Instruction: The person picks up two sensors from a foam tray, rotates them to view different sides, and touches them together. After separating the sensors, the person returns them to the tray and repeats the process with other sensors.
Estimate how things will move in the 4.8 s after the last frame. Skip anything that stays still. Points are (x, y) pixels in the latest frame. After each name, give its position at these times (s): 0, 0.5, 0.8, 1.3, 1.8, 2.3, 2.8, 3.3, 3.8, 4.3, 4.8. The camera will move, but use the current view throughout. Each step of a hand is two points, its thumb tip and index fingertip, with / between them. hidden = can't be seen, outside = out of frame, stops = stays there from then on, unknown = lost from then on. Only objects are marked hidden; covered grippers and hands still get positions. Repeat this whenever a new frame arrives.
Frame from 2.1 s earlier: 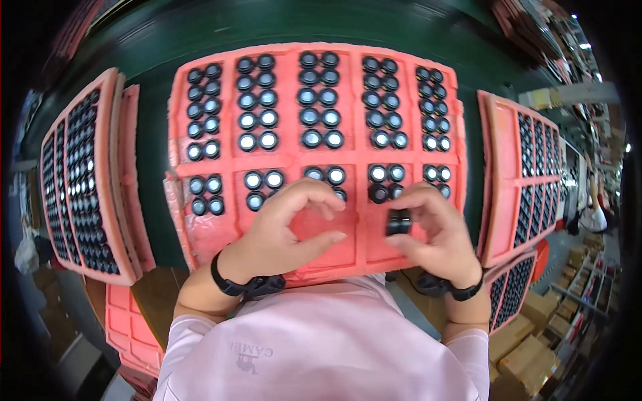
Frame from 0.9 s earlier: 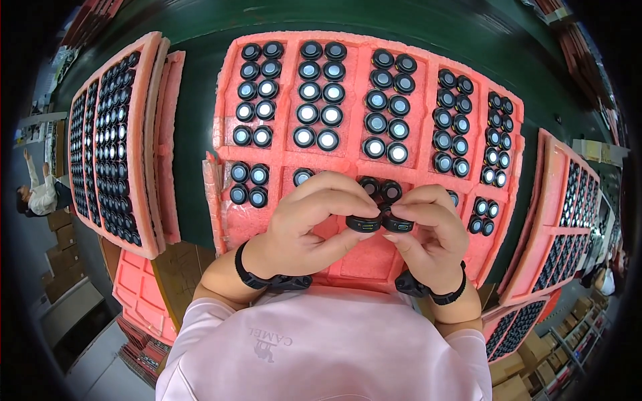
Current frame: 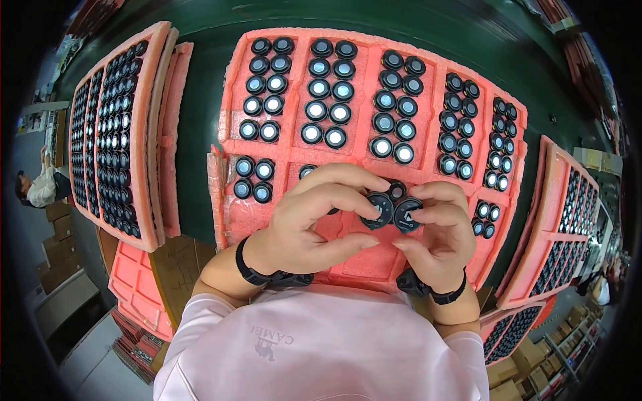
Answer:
round black sensor: (377, 211) (374, 217) (374, 215) (369, 217) (366, 220) (380, 246) (255, 243) (244, 214) stops
round black sensor: (408, 215) (407, 220) (407, 220) (404, 220) (399, 223) (409, 225) (308, 249) (260, 216) stops
left hand: (365, 231)/(376, 207) (364, 222)/(385, 204) (364, 225)/(381, 202) (370, 230)/(377, 207) (373, 230)/(379, 216) (369, 247)/(388, 223) (253, 254)/(253, 241) (240, 225)/(241, 218) (242, 226)/(245, 217) (234, 228)/(235, 221) (255, 244)/(262, 240)
right hand: (395, 232)/(416, 212) (396, 229)/(417, 210) (396, 228)/(415, 211) (394, 232)/(411, 210) (392, 237)/(406, 217) (387, 238)/(401, 213) (324, 250)/(320, 236) (281, 224)/(270, 213) (286, 225)/(277, 214) (447, 233)/(450, 170) (514, 199)/(506, 171)

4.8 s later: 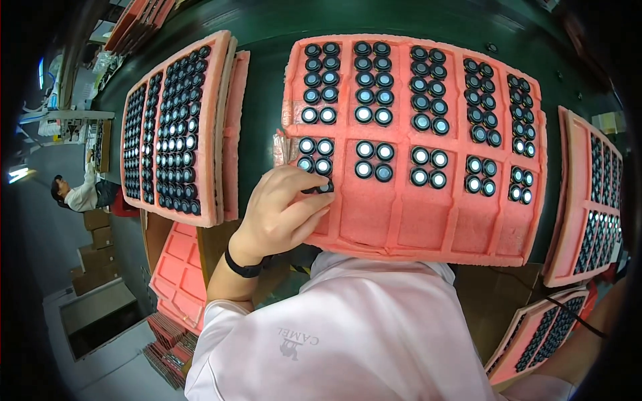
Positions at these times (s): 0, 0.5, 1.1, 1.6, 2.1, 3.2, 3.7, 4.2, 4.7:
round black sensor: (492, 47) (492, 47) (492, 47) (456, 35) hidden (394, 169) (399, 168) (402, 172) (399, 176)
round black sensor: hidden hidden (549, 64) (533, 56) (534, 56) (432, 180) (432, 172) (431, 175) (435, 179)
left hand: (319, 208)/(327, 199) (332, 209)/(341, 199) (428, 61)/(426, 63) (454, 28)/(446, 23) (448, 27)/(442, 15) (397, 187)/(401, 162) (395, 191)/(395, 161) (399, 188)/(401, 164) (401, 187)/(406, 164)
right hand: (527, 126)/(518, 112) (533, 84)/(528, 77) (560, 64)/(559, 59) (535, 59)/(532, 50) (534, 59)/(527, 48) (424, 198)/(430, 173) (425, 195)/(441, 166) (428, 194)/(445, 166) (428, 191)/(440, 167)

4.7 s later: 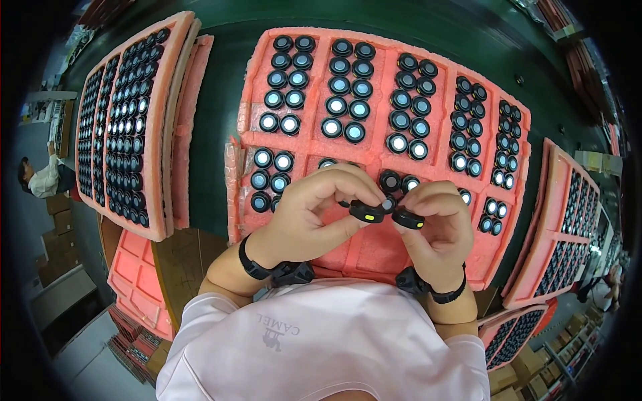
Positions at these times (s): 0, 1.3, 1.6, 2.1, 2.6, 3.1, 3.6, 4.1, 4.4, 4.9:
round black sensor: (367, 213) (349, 225) (258, 243) (258, 225) stops
round black sensor: (407, 219) (387, 226) (305, 253) (257, 236) (260, 233) (260, 225) stops
round black sensor: (520, 79) (520, 79) (520, 79) (520, 79) (520, 79) (520, 79) (446, 30) (451, 41) (455, 52) (463, 84)
round black sensor: (562, 128) (562, 128) (562, 128) (562, 128) (562, 128) (562, 128) (562, 128) (562, 128) (511, 66) outside
left hand: (367, 221)/(377, 199) (356, 235)/(360, 212) (261, 247)/(258, 235) (252, 232)/(252, 227) (251, 230)/(258, 224) (254, 237)/(257, 230) (248, 242)/(248, 237) (254, 233)/(256, 226) (255, 234)/(257, 227) (270, 238)/(273, 230)
right hand: (396, 226)/(415, 207) (387, 231)/(400, 208) (334, 252)/(323, 237) (291, 242)/(281, 231) (291, 239)/(287, 228) (397, 121)/(402, 107) (445, 39)/(445, 29) (522, 79)/(527, 75) (512, 85)/(513, 76) (487, 83)/(468, 67)

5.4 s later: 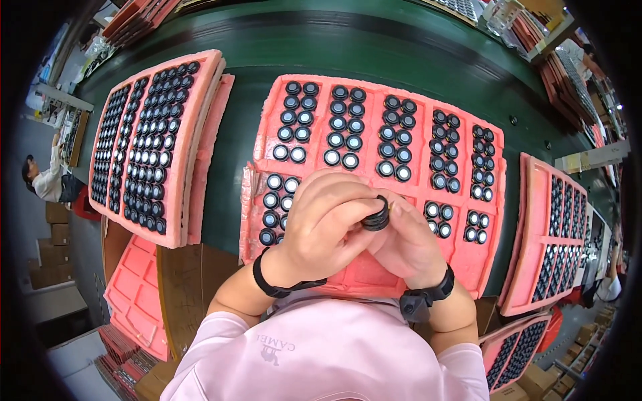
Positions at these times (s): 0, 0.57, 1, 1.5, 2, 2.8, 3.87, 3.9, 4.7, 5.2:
round black sensor: (375, 211) (379, 206) (376, 207) (373, 221) (354, 205) (354, 213) (354, 221) (352, 222) (264, 259) (264, 254)
round black sensor: (376, 222) (370, 228) (367, 229) (375, 221) (385, 211) (383, 213) (379, 218) (377, 219) (281, 267) (279, 261)
left hand: (377, 225)/(381, 199) (367, 229)/(379, 202) (360, 228)/(377, 205) (366, 242)/(372, 200) (352, 227)/(355, 185) (352, 227)/(357, 201) (357, 232)/(359, 217) (357, 232)/(358, 217) (259, 265)/(262, 259) (258, 264)/(261, 256)
right hand: (398, 202)/(363, 192) (396, 212)/(362, 195) (363, 246)/(362, 203) (363, 237)/(367, 200) (375, 232)/(383, 190) (377, 226)/(385, 210) (373, 233)/(384, 215) (372, 233)/(383, 215) (300, 275)/(291, 265) (298, 276)/(290, 266)

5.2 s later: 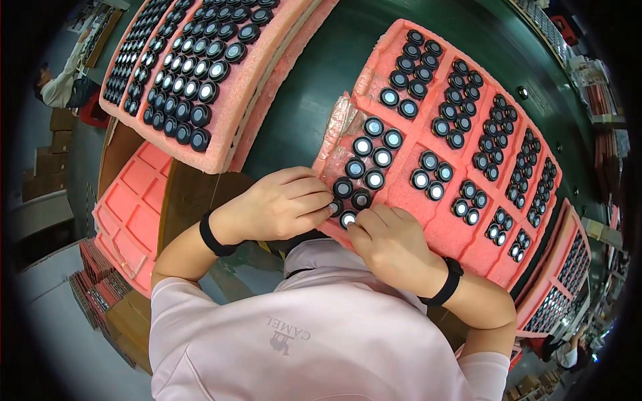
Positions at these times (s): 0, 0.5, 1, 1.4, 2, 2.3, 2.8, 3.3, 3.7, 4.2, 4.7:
round black sensor: (523, 92) (523, 92) (523, 92) (523, 92) (516, 71) (511, 56) (441, 219) (450, 219) (455, 214) (457, 215) (455, 222)
round black sensor: (603, 195) (603, 195) (603, 195) (575, 151) (542, 115) (561, 120) (528, 236) (512, 230) (515, 226) (507, 226) (504, 231)
left hand: (316, 216)/(325, 207) (318, 217)/(326, 209) (371, 198)/(388, 191) (508, 84)/(504, 80) (483, 60)/(483, 51) (520, 74)/(521, 56) (453, 233)/(462, 213) (456, 232)/(469, 215) (450, 229)/(473, 203) (449, 230)/(476, 211) (453, 223)/(475, 211)
right hand: (361, 242)/(356, 228) (374, 254)/(359, 225) (414, 237)/(407, 213) (548, 141)/(548, 132) (539, 118)/(533, 105) (555, 112)/(547, 108) (471, 245)/(487, 220) (467, 240)/(486, 223) (470, 238)/(497, 219) (469, 238)/(497, 221) (474, 236)/(504, 223)

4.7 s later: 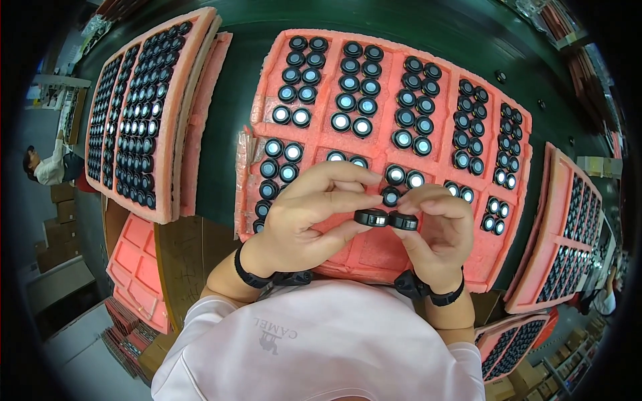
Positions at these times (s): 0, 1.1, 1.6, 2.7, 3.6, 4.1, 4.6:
round black sensor: (371, 218) (368, 223) (358, 219) (327, 202) stops
round black sensor: (402, 221) (398, 223) (389, 219) (348, 208) stops
round black sensor: (500, 76) (500, 76) (500, 76) (500, 76) (500, 76) (443, 87) (366, 110)
round black sensor: (542, 104) (542, 104) (542, 104) (542, 104) (489, 60) (488, 51) (496, 188)
left hand: (360, 221)/(374, 203) (369, 229)/(381, 215) (357, 224)/(367, 209) (316, 216)/(324, 208) (410, 29)/(407, 25) (407, 34)/(404, 25) (385, 141)/(380, 107)
right hand: (396, 228)/(422, 207) (394, 234)/(406, 213) (385, 228)/(394, 205) (361, 220)/(356, 209) (494, 64)/(487, 53) (490, 61)/(479, 46) (467, 212)/(478, 176)

